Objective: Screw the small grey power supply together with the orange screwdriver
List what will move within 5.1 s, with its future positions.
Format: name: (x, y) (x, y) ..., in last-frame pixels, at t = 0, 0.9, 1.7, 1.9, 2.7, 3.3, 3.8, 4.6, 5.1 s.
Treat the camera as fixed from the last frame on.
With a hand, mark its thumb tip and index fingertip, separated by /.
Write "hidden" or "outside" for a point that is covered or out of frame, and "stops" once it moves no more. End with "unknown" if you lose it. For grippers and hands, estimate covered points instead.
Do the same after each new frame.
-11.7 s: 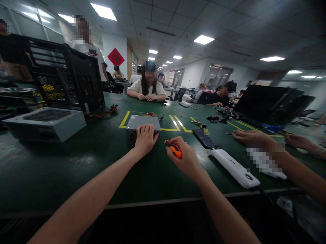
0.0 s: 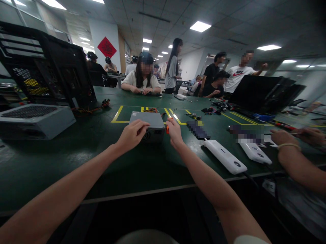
orange and black screwdriver: hidden (172, 139) (165, 140) (163, 148) (162, 155) (162, 155) (159, 166) stops
left hand: (146, 129)/(150, 128) (139, 144)/(143, 145) (139, 145)/(143, 145) (139, 145)/(142, 144) (143, 145)/(146, 144) (145, 147)/(146, 148) (142, 135)/(144, 135) (143, 139)/(144, 137) (142, 142)/(146, 135)

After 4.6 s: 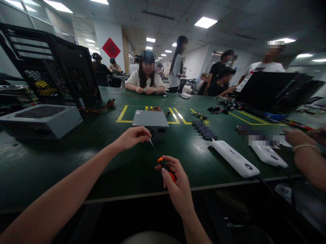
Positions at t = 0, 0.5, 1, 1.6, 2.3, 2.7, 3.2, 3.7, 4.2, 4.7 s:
orange and black screwdriver: (165, 167) (164, 169) (171, 159) (166, 153) (165, 150) (161, 152) (159, 152) (165, 148) (159, 150) (159, 149)
left hand: (149, 138)/(150, 137) (148, 142)/(152, 135) (149, 142)/(152, 141) (142, 130)/(146, 123) (139, 128)/(141, 126) (137, 128)/(139, 126) (144, 134)/(148, 126) (144, 135)/(149, 126) (145, 135)/(149, 126) (149, 135)/(148, 127)
right hand: (163, 168)/(163, 160) (162, 171)/(161, 161) (170, 162)/(170, 153) (166, 156)/(164, 146) (166, 154)/(162, 146) (162, 158)/(158, 150) (160, 158)/(156, 149) (163, 153)/(163, 146) (160, 158)/(156, 150) (163, 162)/(154, 152)

